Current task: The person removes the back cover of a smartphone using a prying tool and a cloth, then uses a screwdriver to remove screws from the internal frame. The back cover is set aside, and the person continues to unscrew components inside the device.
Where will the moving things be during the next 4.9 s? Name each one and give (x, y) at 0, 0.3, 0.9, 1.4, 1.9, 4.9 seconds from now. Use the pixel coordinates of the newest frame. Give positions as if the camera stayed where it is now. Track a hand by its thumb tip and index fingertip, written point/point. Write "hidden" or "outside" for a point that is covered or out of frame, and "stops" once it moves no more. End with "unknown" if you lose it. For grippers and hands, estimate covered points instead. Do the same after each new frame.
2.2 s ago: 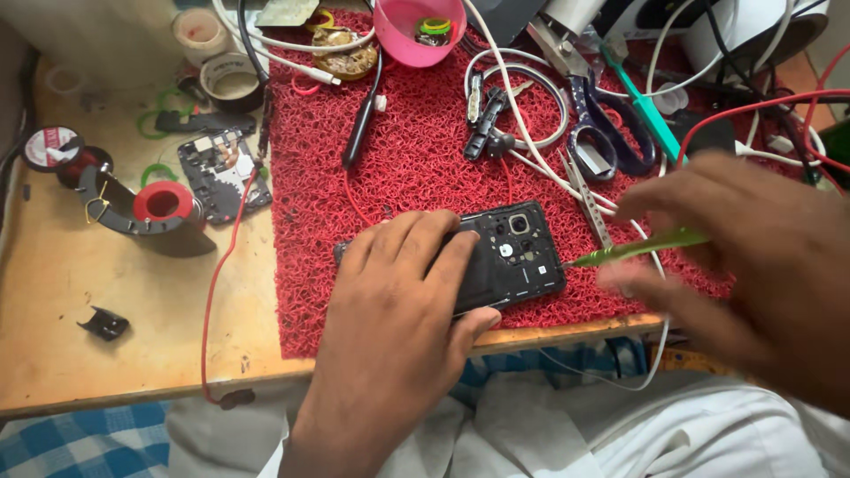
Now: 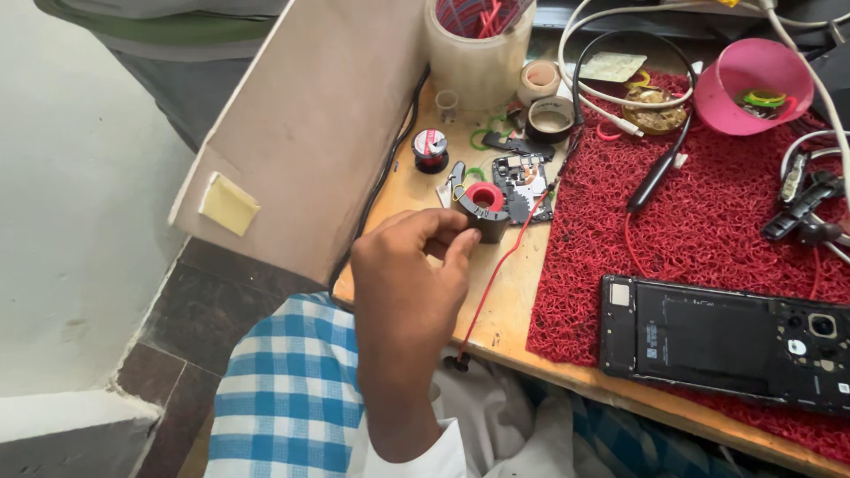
left hand: (474, 236)/(462, 221) (567, 280)/(547, 230) (758, 398)/(775, 266) (760, 400)/(766, 252) (782, 408)/(779, 256) (545, 304)/(518, 265)

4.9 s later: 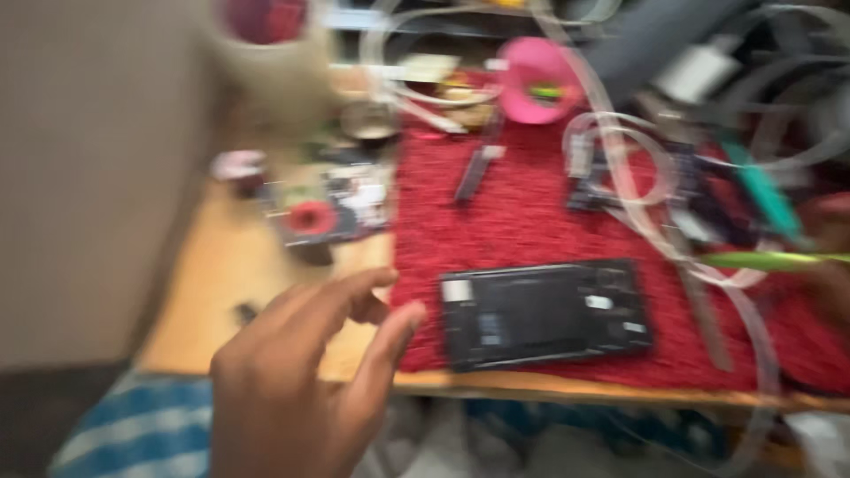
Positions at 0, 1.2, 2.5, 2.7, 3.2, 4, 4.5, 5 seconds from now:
green screwdriver: (777, 262) (757, 271) (781, 257) (782, 257) (740, 267) (751, 241) (763, 247) (829, 249)
left hand: (411, 314)/(381, 279) (688, 450)/(671, 376) (618, 373)/(604, 245) (618, 373)/(604, 245) (622, 370)/(606, 241) (617, 367)/(604, 246) (620, 370)/(608, 250) (628, 372)/(607, 250)
right hand: (768, 262)/(788, 226) (751, 265)/(782, 240) (755, 248)/(776, 214) (754, 250)/(774, 213) (725, 251)/(763, 283) (726, 254)/(745, 221) (729, 266)/(749, 228) (801, 258)/(820, 219)

